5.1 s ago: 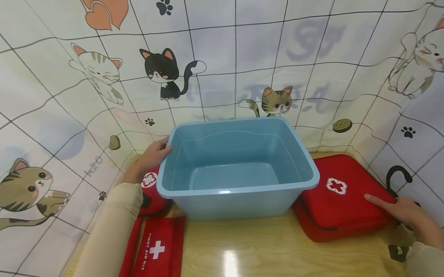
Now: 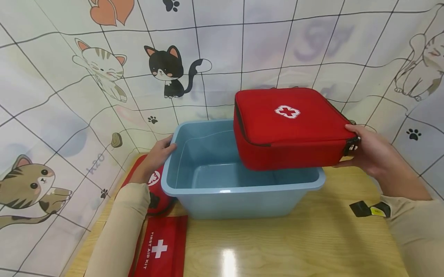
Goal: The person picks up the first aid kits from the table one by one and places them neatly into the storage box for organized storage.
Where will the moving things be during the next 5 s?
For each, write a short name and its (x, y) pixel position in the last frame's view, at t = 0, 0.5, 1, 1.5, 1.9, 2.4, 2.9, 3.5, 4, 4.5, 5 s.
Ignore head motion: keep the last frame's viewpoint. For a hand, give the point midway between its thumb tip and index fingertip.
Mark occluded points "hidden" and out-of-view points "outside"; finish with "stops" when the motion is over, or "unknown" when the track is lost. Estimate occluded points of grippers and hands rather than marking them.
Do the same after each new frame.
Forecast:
large red first aid bag: (291, 127) (266, 132) (256, 136) (253, 143) (250, 150) (247, 169) stops
left hand: (181, 138) (180, 138) (180, 138) (180, 138) (181, 138) (182, 138) (182, 138) (162, 147) (132, 173) (131, 192) (131, 195)
right hand: (342, 125) (316, 126) (302, 133) (300, 140) (296, 146) (305, 136) (308, 136) (308, 140) stops

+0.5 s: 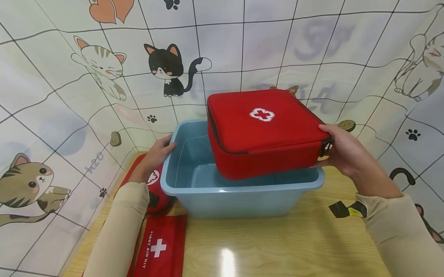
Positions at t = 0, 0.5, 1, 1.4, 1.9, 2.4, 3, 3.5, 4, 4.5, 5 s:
large red first aid bag: (266, 132) (256, 135) (252, 142) (250, 150) (246, 169) stops
left hand: (180, 137) (179, 137) (180, 138) (181, 137) (182, 137) (181, 137) (161, 146) (131, 173) (130, 191) stops
right hand: (316, 126) (302, 132) (300, 140) (296, 146) (305, 135) (308, 136) (307, 140) stops

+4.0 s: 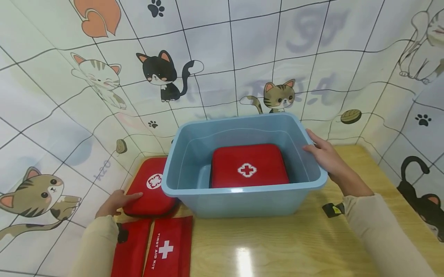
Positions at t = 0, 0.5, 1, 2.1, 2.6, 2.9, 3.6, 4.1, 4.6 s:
red hard-shell first aid case with round logo: (152, 187) (152, 186) (152, 186) (146, 170) (138, 154) (133, 150) (146, 131) (170, 124) (191, 126)
left hand: (136, 195) (137, 198) (138, 197) (121, 181) (107, 168) (102, 165) (113, 147) (139, 136) (160, 137)

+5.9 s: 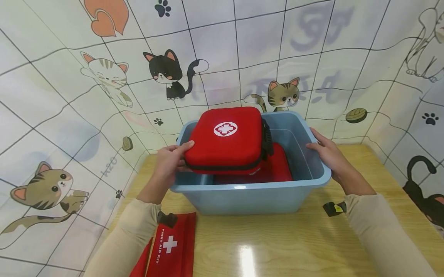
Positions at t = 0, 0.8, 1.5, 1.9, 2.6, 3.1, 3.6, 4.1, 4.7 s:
red hard-shell first aid case with round logo: (225, 138) (234, 156) stops
plain red pouch: (142, 259) (142, 259) (142, 259) (142, 259) (142, 259) (142, 259) (131, 242) (133, 239) (134, 230)
left hand: (193, 145) (203, 148) (160, 142) (150, 162) (142, 198) (139, 207) (138, 214) (135, 216) (129, 206)

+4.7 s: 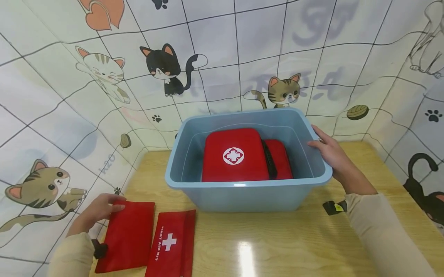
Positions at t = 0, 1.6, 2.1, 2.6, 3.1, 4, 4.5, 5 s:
plain red pouch: (128, 235) (119, 155) (147, 146) (177, 144) (195, 144) (218, 147) (218, 152) (218, 152)
left hand: (127, 204) (90, 143) (122, 127) (157, 121) (179, 118) (198, 115) (178, 112) (160, 126)

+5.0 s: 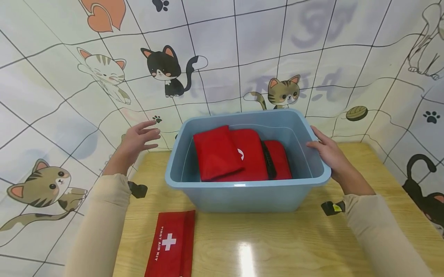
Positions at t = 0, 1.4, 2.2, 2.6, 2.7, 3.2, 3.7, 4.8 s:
red pouch with FIRST AID KIT lettering: (172, 243) (172, 243) (172, 243) (171, 243) (171, 242) (169, 237) (157, 222) hidden
left hand: (160, 126) (164, 191) (170, 206) (171, 210) (172, 211) (167, 208) (148, 192) unknown

